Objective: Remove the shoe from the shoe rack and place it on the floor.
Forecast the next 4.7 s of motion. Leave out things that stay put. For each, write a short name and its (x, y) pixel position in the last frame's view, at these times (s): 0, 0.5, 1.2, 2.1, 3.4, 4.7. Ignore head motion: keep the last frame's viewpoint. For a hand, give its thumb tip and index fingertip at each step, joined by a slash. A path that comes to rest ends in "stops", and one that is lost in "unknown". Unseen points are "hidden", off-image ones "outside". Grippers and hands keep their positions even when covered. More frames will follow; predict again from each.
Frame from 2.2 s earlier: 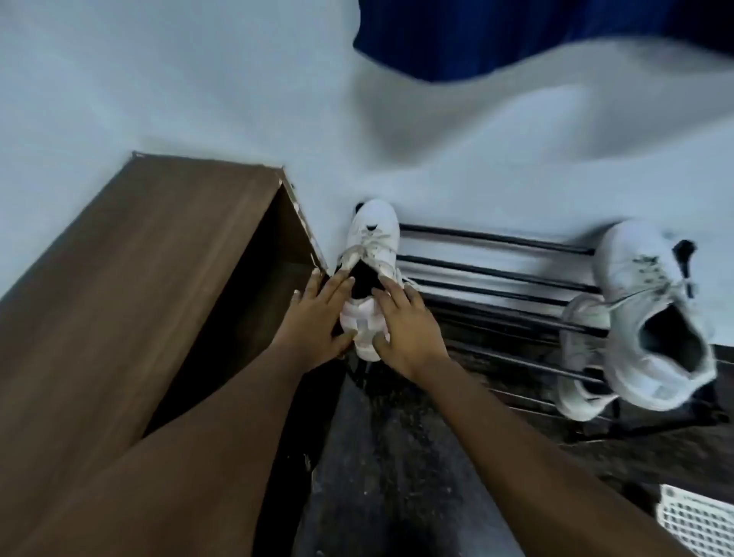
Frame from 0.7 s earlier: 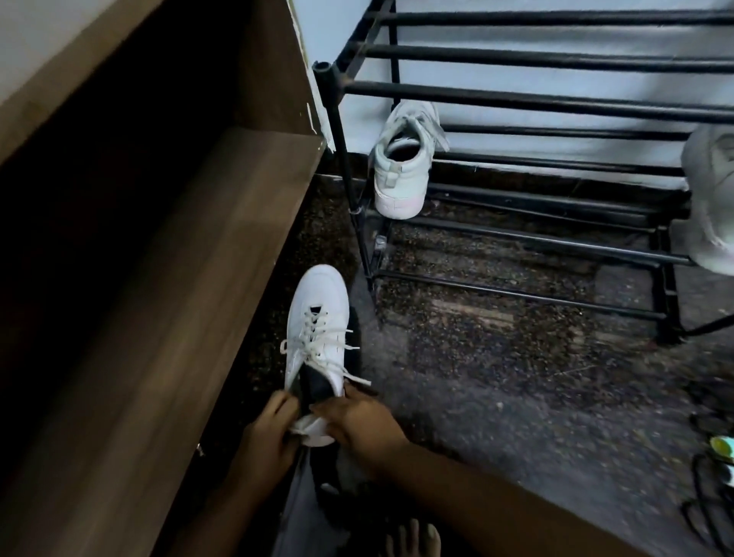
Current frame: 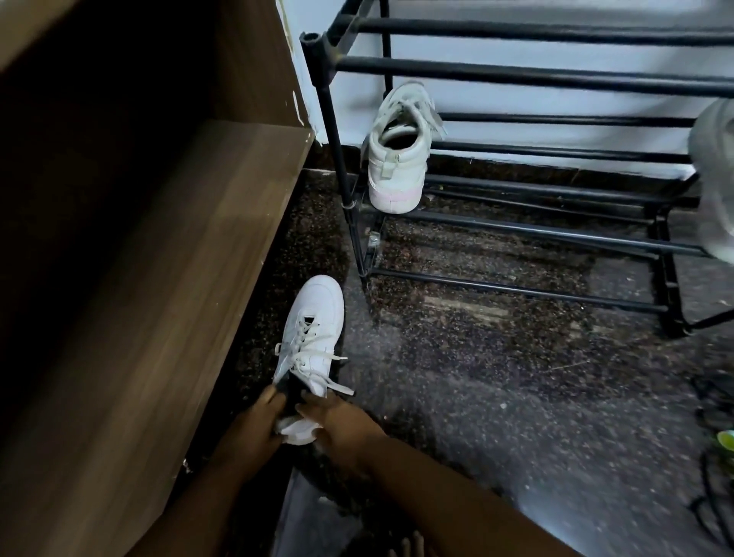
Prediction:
large white low-top sneaker: outside outside outside (480, 410) (419, 379) (419, 379)
small off-white high-top sneaker: (401, 147) (401, 147) (401, 147) (401, 147) (404, 141) (527, 387)
left hand: (291, 437)/(286, 412) (594, 231)/(590, 182) outside outside (389, 162)/(390, 145) (544, 478)/(525, 478)
right hand: (317, 425)/(298, 398) outside outside outside/(521, 556) (405, 176)/(400, 136) (557, 484)/(547, 479)

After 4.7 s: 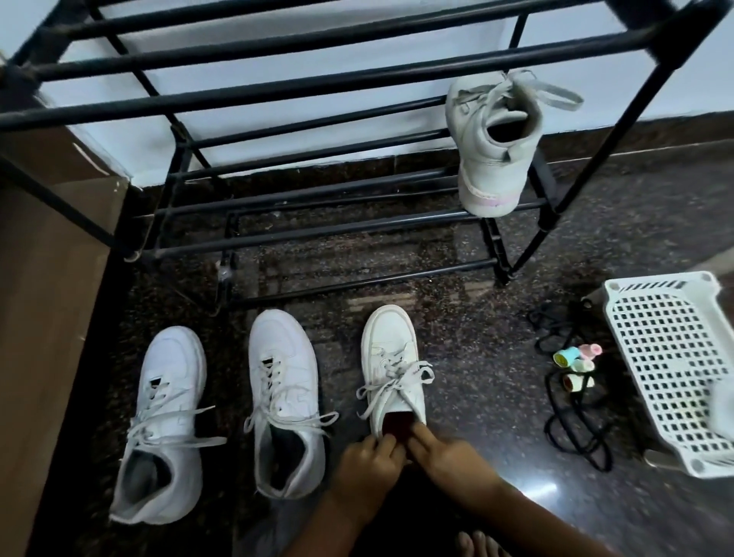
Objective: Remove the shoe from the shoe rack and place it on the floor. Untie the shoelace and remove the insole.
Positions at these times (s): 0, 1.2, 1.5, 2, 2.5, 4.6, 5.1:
small off-white high-top sneaker: (392, 373) (418, 376) stops
small off-white high-top sneaker: (495, 140) (504, 357) (498, 374) (508, 371) (507, 371) (502, 371) (517, 370)
pink insole: hidden (585, 404) (535, 411) (550, 407) stops
left hand: (407, 459)/(395, 464) (528, 454)/(532, 456) (510, 452)/(505, 452) (515, 406)/(514, 394) (511, 390)/(509, 347) (509, 369)/(504, 381) (506, 286)/(517, 310)
right hand: (417, 460)/(416, 457) (568, 465)/(531, 416) (532, 460)/(518, 432) (556, 364)/(551, 355) (548, 371)/(550, 380) outside/(462, 549) (492, 548)/(488, 525)

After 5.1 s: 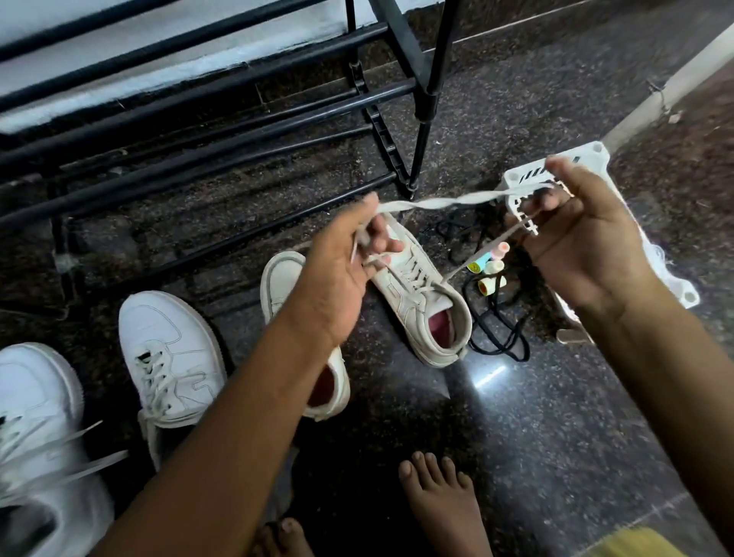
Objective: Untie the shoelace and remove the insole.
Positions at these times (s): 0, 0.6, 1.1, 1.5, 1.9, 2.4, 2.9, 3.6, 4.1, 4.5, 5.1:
small off-white high-top sneaker: (296, 322) (296, 322) (296, 322) (296, 322) (296, 322) (296, 322) (296, 322) (296, 322) (296, 322) (296, 322) (290, 339)
pink insole: (442, 328) (442, 328) (438, 328) (437, 327) (436, 327) (432, 328) (443, 343) (495, 389) (432, 411) (429, 415) (377, 437)
left hand: (373, 200)/(388, 226) (405, 292)/(399, 270) (422, 315)/(418, 295) (411, 318)/(421, 300) (412, 318)/(414, 292) (419, 318)/(408, 292) (422, 314)/(404, 290) (396, 377)/(396, 372) (367, 449)/(362, 443) (318, 443)/(315, 448) (280, 353)/(284, 345)
right hand: (433, 461)/(429, 440) (457, 262)/(441, 252) (452, 303)/(447, 306) (435, 460)/(432, 442) (436, 446)/(430, 428) (458, 332)/(449, 320) (487, 361)/(471, 357) (401, 512)/(392, 482) (500, 392)/(488, 376) (490, 383)/(487, 365) (313, 320)/(314, 315)

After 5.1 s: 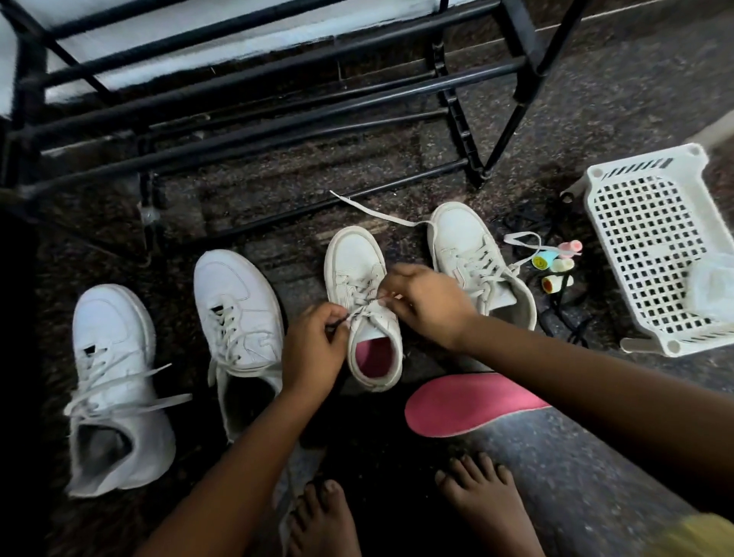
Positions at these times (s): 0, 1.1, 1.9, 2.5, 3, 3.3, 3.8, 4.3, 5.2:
left hand: (343, 322)/(348, 315) (260, 219)/(260, 200) (356, 305)/(360, 306) (324, 269)/(338, 300) (200, 262)/(228, 289) (161, 231)/(171, 254) (321, 250)/(325, 262) (356, 322)/(337, 272) (372, 320)/(381, 309)
right hand: (381, 294)/(380, 290) (465, 511)/(458, 492) (378, 314)/(379, 309) (391, 304)/(387, 310) (446, 447)/(440, 426) (474, 462)/(468, 443) (405, 229)/(425, 243) (398, 274)/(401, 261) (458, 507)/(451, 484)

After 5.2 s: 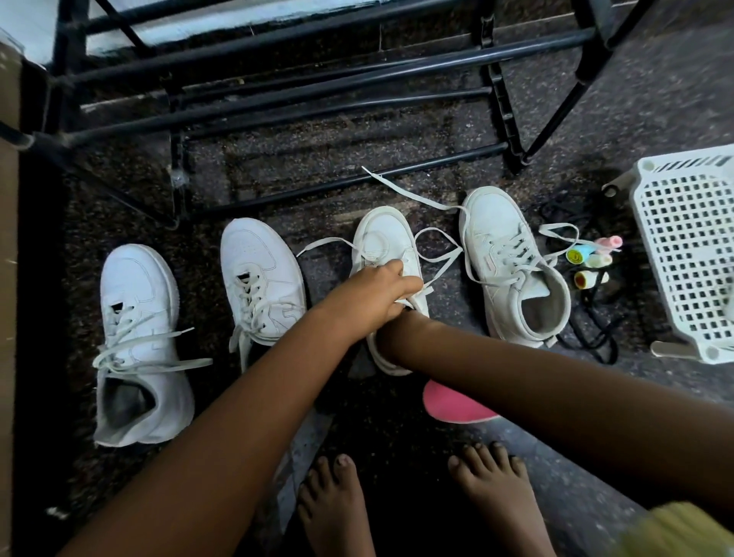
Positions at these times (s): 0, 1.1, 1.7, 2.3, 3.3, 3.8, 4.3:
left hand: (400, 300)/(409, 290) (395, 300)/(405, 288) (395, 298)/(406, 282) (397, 301)/(391, 293) stops
right hand: (469, 493)/(462, 470) (458, 482)/(454, 458) (448, 472)/(451, 458) (399, 335)/(387, 328) (453, 470)/(458, 456) (461, 482)/(455, 455) (461, 482)/(457, 451)

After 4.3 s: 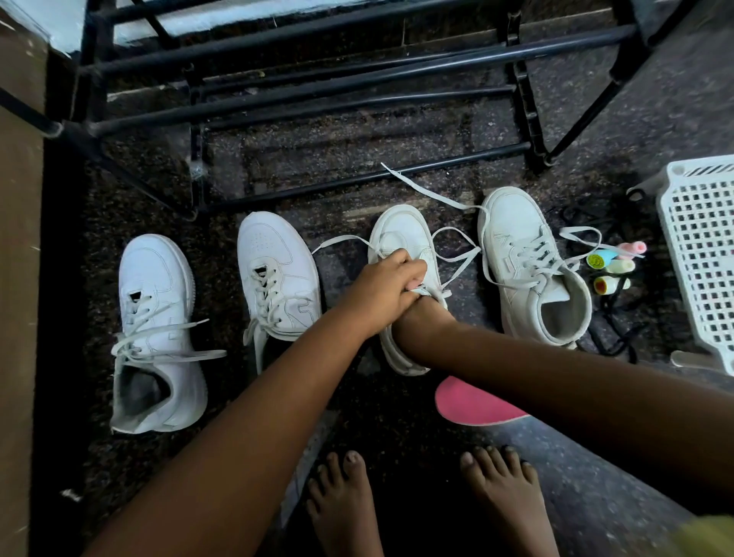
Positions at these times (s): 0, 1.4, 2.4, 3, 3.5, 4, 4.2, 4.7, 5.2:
left hand: (410, 290)/(412, 289) (396, 303)/(417, 288) (396, 299)/(419, 287) (397, 298)/(420, 285) (399, 294)/(422, 286) (399, 296)/(422, 286) (396, 293)/(422, 285) (403, 292)/(423, 284) (396, 297)/(418, 289)
right hand: (471, 484)/(467, 453) (468, 485)/(464, 452) (477, 507)/(472, 481) (469, 497)/(465, 469) (466, 493)/(463, 463) (467, 489)/(463, 460) stops

